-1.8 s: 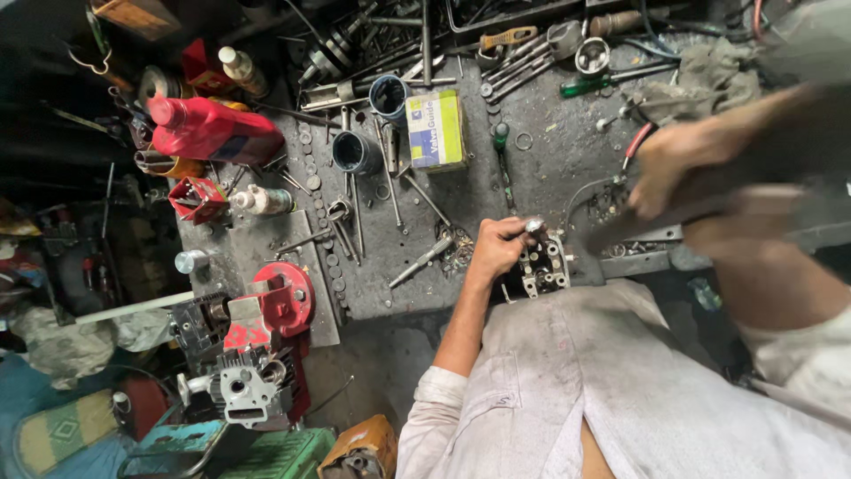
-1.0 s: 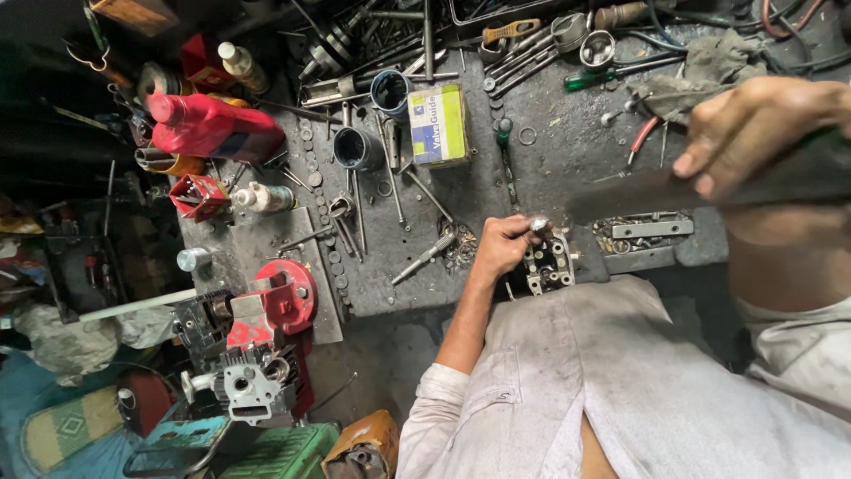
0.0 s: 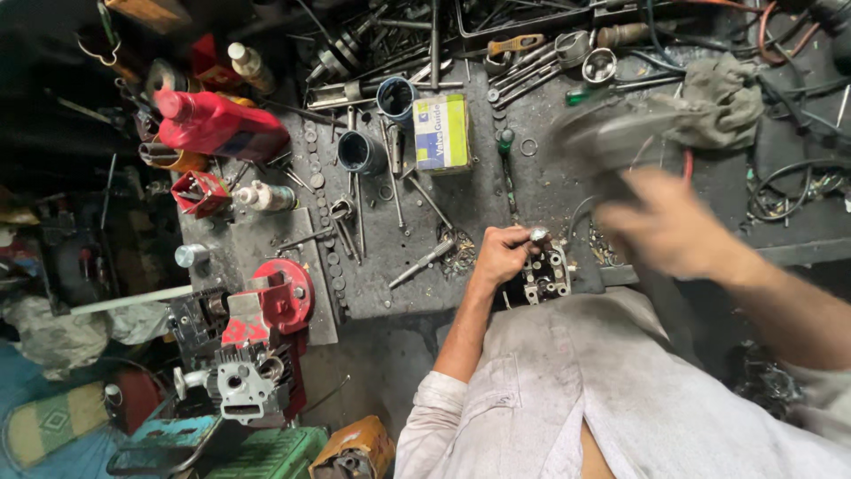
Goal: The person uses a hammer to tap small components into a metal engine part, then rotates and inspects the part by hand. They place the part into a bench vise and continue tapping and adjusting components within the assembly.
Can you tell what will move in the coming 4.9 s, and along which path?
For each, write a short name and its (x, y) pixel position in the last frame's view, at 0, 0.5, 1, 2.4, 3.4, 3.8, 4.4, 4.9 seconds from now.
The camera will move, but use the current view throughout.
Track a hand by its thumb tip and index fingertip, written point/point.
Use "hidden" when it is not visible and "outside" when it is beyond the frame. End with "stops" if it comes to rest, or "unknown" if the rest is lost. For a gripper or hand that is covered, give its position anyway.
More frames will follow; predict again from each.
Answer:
steel hammer: (636, 213) (729, 187) (605, 268) (769, 180) (614, 255) (652, 231) (629, 281) (788, 209)
right hand: (605, 233)/(602, 219) (670, 208)/(657, 201) (566, 248)/(573, 262) (731, 212)/(690, 185) (581, 242)/(590, 240) (639, 243)/(627, 241) (584, 262)/(585, 273) (798, 230)/(722, 202)

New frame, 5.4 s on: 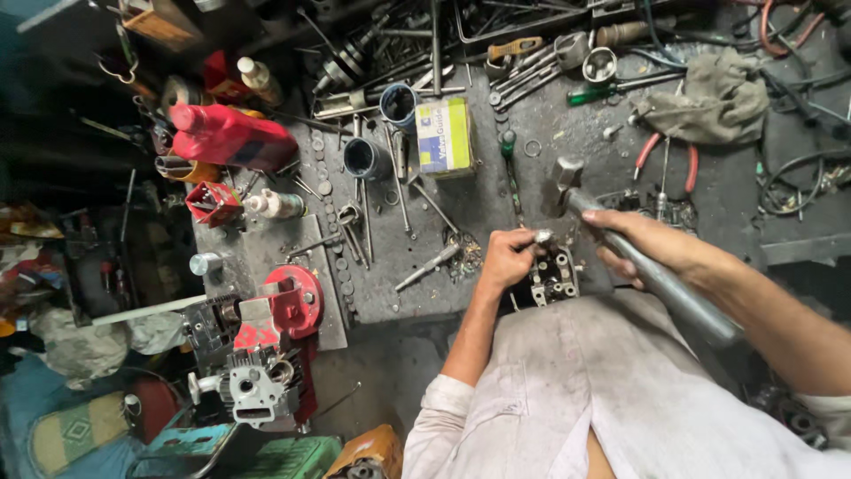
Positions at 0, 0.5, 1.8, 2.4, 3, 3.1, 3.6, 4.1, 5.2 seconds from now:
steel hammer: (622, 243) (601, 178) (601, 178) (601, 178) (601, 178) (598, 173) (596, 153) (629, 111) (615, 244)
steel drift punch: (540, 239) (467, 256) (460, 359) (487, 277) (484, 217) (505, 219) (530, 230) stops
metal engine cylinder head: (549, 277) (549, 277) (555, 307) (546, 268) (537, 272) stops
left hand: (534, 245)/(543, 234) (492, 254)/(489, 241) (535, 373)/(476, 346) (515, 273)/(507, 253) (499, 223)/(495, 213) (515, 225)/(518, 208) (534, 243)/(545, 218) (535, 247)/(541, 229) (536, 248)/(536, 237)
right hand: (589, 214)/(601, 245) (597, 223)/(611, 203) (602, 326)/(590, 261) (558, 265)/(572, 238) (586, 223)/(590, 210) (589, 192)/(600, 175) (581, 166)/(601, 144) (616, 131)/(610, 118) (561, 216)/(569, 232)

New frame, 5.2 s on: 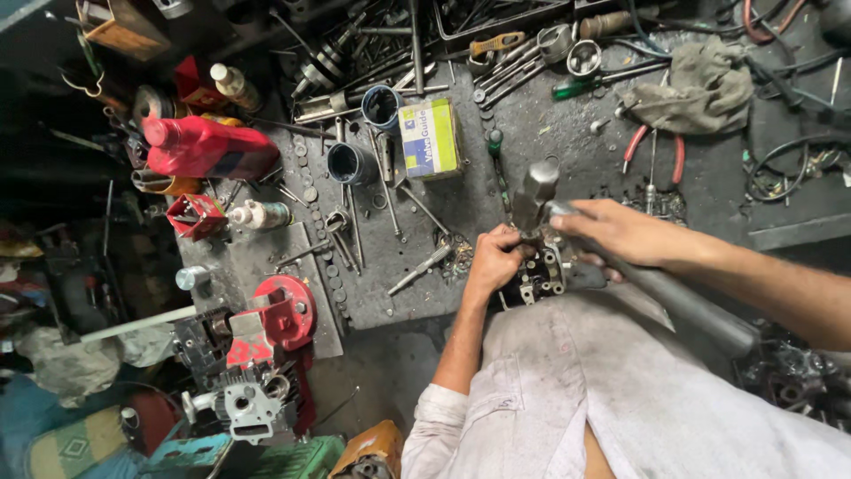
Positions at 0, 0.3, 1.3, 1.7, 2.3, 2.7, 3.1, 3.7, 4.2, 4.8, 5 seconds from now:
steel hammer: (614, 255) (767, 166) (741, 169) (640, 258) (601, 261) (631, 247) (620, 237) (580, 175) (585, 181) stops
steel drift punch: (524, 239) (528, 240) (524, 247) (525, 242) (519, 245) (525, 242) (521, 241) (446, 237) (475, 281) (437, 308) (445, 312)
metal engine cylinder head: (535, 274) (535, 274) (535, 274) (535, 274) (535, 274) (535, 274) (535, 274) (535, 274) (529, 278) (534, 301) (543, 310)
left hand: (530, 251)/(529, 239) (531, 250)/(529, 238) (527, 254)/(525, 241) (527, 250)/(525, 238) (528, 256)/(529, 241) (528, 255)/(529, 239) (526, 255)/(528, 240) (457, 241)/(469, 241) (501, 290)/(493, 275) (487, 320)/(450, 309) (501, 337)/(460, 315)
right hand: (556, 222)/(564, 238) (741, 170)/(692, 140) (694, 217)/(670, 195) (595, 218)/(597, 231) (560, 246)/(568, 234) (597, 239)/(586, 229) (575, 233)/(570, 218) (572, 192)/(590, 160) (540, 286)/(558, 258) (577, 308)/(567, 254) (588, 312)/(572, 263)

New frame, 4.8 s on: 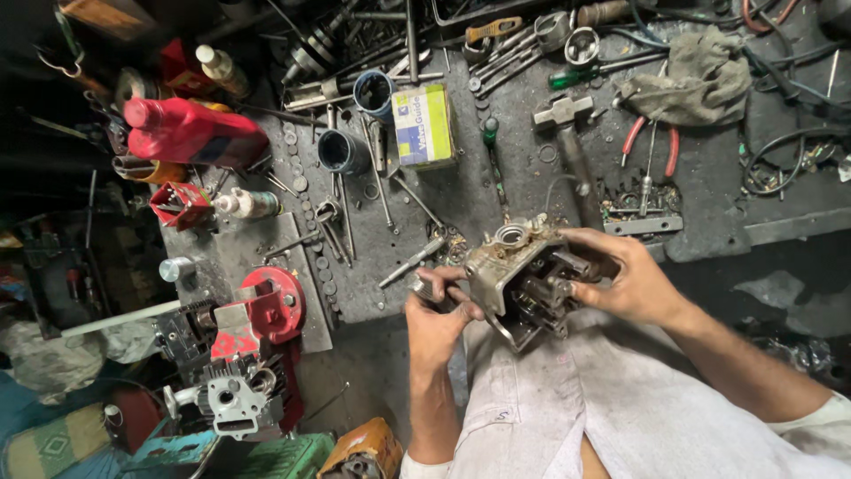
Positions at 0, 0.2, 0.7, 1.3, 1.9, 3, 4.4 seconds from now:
steel drift punch: (429, 291) (438, 296) (438, 294) (440, 293) (451, 220) (492, 149) (524, 124)
metal engine cylinder head: (528, 282) (537, 291) (538, 294) (540, 296) (508, 222) (533, 206) (538, 220)
T-handle reamer: (646, 184) (646, 184) (646, 184) (646, 184) (646, 184) (696, 177) (608, 271)
left hand: (480, 303)/(442, 293) (494, 320)/(452, 298) (492, 324)/(451, 298) (494, 327)/(453, 297) (478, 215)/(469, 214) (506, 161)/(486, 160) (514, 193)/(515, 176)
right hand: (572, 290)/(562, 235) (583, 293)/(567, 244) (587, 299)/(572, 250) (589, 305)/(578, 255) (528, 254)/(535, 237) (670, 190)/(681, 176) (594, 275)/(589, 251)

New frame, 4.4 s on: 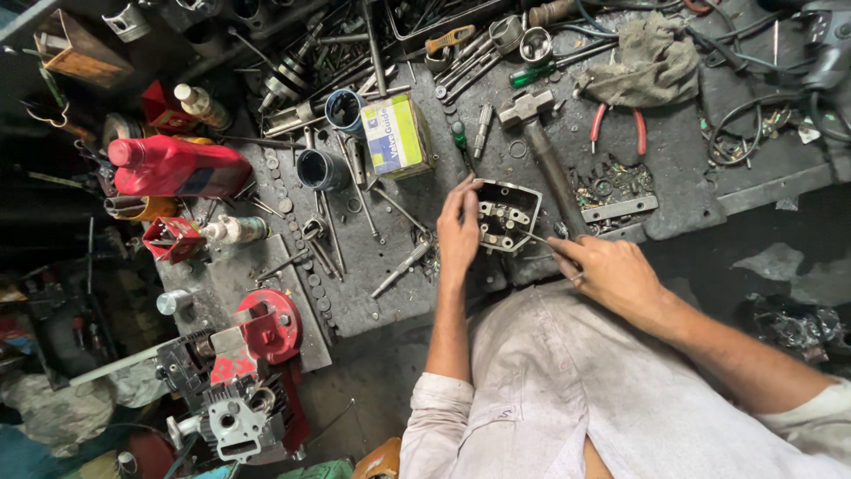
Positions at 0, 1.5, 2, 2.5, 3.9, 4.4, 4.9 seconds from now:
T-handle reamer: (558, 250) (536, 250) (505, 258) (523, 245) (540, 249) (512, 265) (537, 252)
left hand: (477, 194)/(476, 179) (509, 251)/(482, 194) stops
right hand: (560, 261)/(553, 240) (538, 265)/(529, 232) (534, 290)/(499, 279) (530, 241)/(525, 211) (530, 240)/(535, 212) (553, 290)/(525, 292) (530, 239)/(523, 226)

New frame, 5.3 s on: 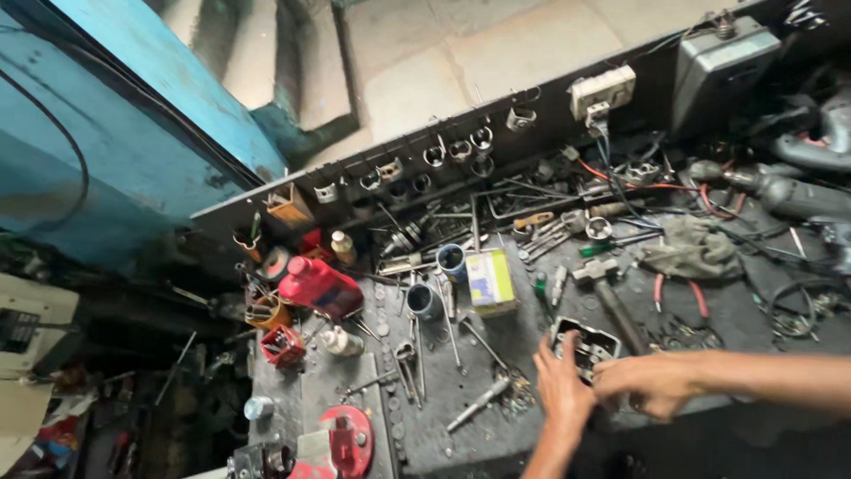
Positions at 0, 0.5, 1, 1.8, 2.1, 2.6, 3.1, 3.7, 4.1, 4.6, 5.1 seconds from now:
metal engine cylinder head: (585, 349) (576, 346) (584, 343) (588, 345) (596, 348) (597, 338) (590, 338) (603, 337) stops
T-handle reamer: (629, 377) (629, 370) (629, 364) (639, 368) (642, 371) (629, 384) (638, 378) (649, 372) (648, 375) (647, 379) hidden
left hand: (604, 383)/(572, 331) (602, 384)/(571, 328) (606, 381)/(575, 325) (608, 382)/(577, 326) (612, 386)/(586, 325) stops
right hand: (645, 407)/(608, 395) (626, 374)/(607, 355) (634, 377)/(617, 356) (636, 372)/(619, 354) (645, 354)/(642, 335) (640, 391)/(620, 382) (636, 375)/(619, 367) (642, 361)/(648, 341) (651, 398)/(625, 397) (639, 379)/(646, 356) (651, 405)/(621, 399)

